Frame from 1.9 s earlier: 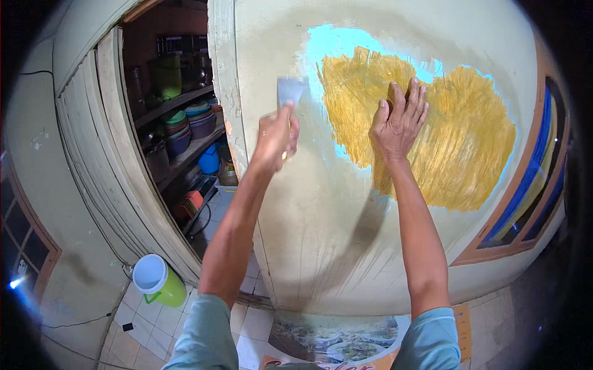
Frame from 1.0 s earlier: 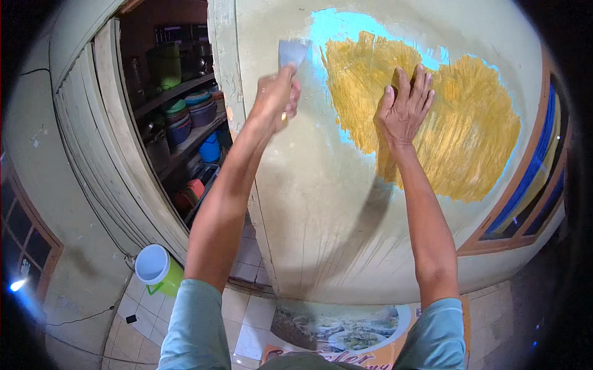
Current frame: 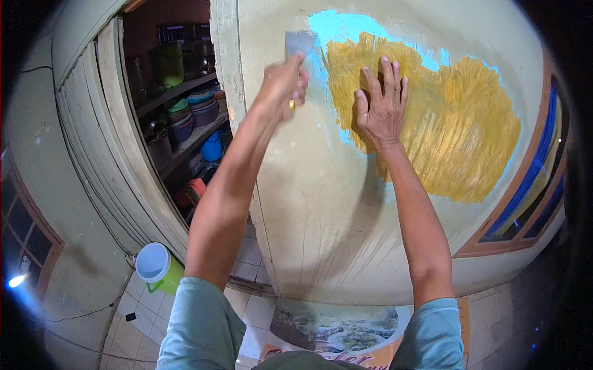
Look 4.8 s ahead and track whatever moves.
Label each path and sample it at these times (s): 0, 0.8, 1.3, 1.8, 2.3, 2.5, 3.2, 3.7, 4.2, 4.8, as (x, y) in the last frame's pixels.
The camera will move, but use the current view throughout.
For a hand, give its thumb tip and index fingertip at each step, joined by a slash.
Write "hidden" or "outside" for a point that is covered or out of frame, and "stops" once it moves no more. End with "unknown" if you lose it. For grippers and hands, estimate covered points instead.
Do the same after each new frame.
metal paint scraper with yellow handle: (298, 51) (311, 52) (302, 53) (290, 43) (282, 47) (288, 83) (282, 122) (290, 148) (294, 162) (298, 131)
left hand: (301, 55)/(302, 75) (312, 50)/(312, 70) (304, 53)/(305, 73) (296, 47)/(297, 66) (286, 53)/(287, 74) (287, 81)/(289, 103) (283, 126)/(285, 151) (289, 151)/(292, 178) (293, 166)/(295, 191) (296, 142)/(301, 168)

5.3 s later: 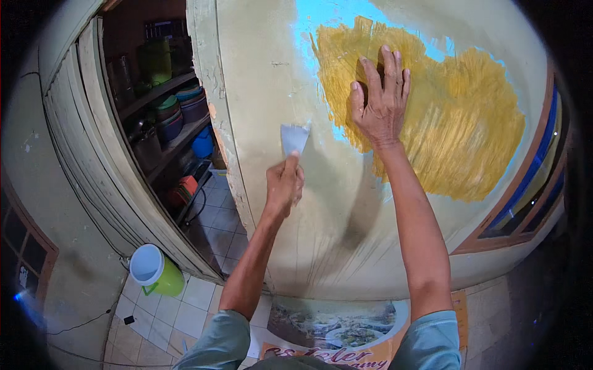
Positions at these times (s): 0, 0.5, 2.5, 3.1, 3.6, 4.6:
metal paint scraper with yellow handle: (294, 147) (290, 177) (295, 171) (309, 152) (317, 167) (332, 173)
left hand: (293, 156)/(298, 183) (290, 180)/(295, 204) (295, 167)/(298, 192) (310, 158)/(324, 178) (280, 156)/(280, 159) unknown
right hand: (358, 84)/(363, 58) (355, 82)/(361, 57) (358, 82)/(362, 58) (321, 186)/(321, 176) (319, 193)/(322, 170) (329, 192)/(324, 159)

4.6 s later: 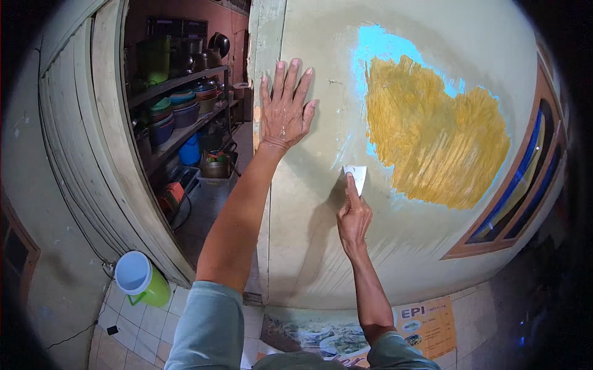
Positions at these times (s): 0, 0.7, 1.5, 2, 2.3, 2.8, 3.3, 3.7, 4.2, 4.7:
metal paint scraper with yellow handle: (356, 184) (359, 179) (371, 139) (371, 131) (370, 134) (359, 141) (356, 150) (353, 152) (349, 110) (356, 76)
right hand: (351, 201)/(350, 172) (354, 201)/(354, 172) (366, 168)/(365, 134) (369, 159)/(365, 124) (365, 161)/(363, 124) (352, 168)/(351, 131) (349, 172)/(348, 141) (346, 168)/(346, 137) (346, 133)/(343, 102) (346, 102)/(343, 74)

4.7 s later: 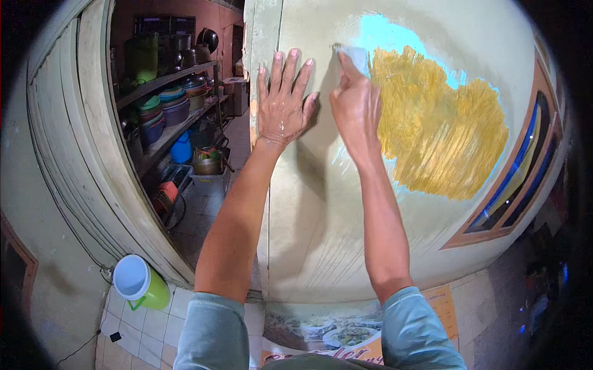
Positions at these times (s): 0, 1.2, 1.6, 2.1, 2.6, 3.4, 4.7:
metal paint scraper with yellow handle: (356, 66) (363, 35) (360, 34) (369, 15) (376, 25) (360, 9) (343, 12)
right hand: (346, 93)/(342, 64) (353, 64)/(353, 37) (347, 57)/(345, 32) (359, 42)/(355, 15) (369, 49)/(363, 24) (355, 38)/(346, 12) (341, 48)/(331, 19)

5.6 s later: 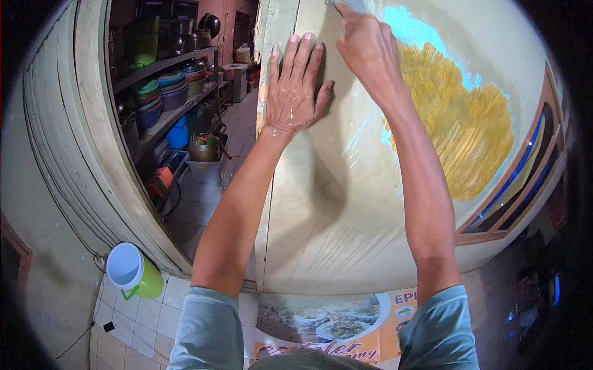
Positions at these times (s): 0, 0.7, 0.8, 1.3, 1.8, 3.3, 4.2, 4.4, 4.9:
metal paint scraper with yellow handle: (354, 7) (355, 60) (349, 18) (339, 5) (339, 3) (406, 80) (427, 71) (429, 50) (424, 68)
right hand: (349, 41)/(342, 16) (350, 80)/(344, 48) (346, 51)/(338, 19) (335, 38)/(330, 7) (338, 40)/(330, 8) (404, 98)/(400, 67) (420, 84)/(416, 56) (423, 79)/(419, 49) (422, 87)/(415, 57)

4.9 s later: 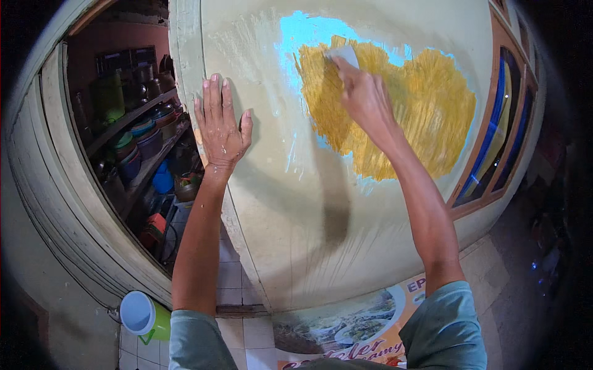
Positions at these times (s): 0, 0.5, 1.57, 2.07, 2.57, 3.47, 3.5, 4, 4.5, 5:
metal paint scraper with yellow handle: (345, 61) (338, 65) (335, 41) (323, 31) (317, 31) (338, 41) (341, 51) (346, 69) (343, 60) (339, 44)
right hand: (348, 80)/(333, 54) (337, 92)/(323, 66) (336, 74)/(326, 54) (333, 62)/(319, 33) (324, 61)/(311, 32) (345, 67)/(333, 38) (344, 75)/(334, 47) (342, 88)/(338, 61) (346, 77)/(337, 52) (336, 72)/(330, 41)

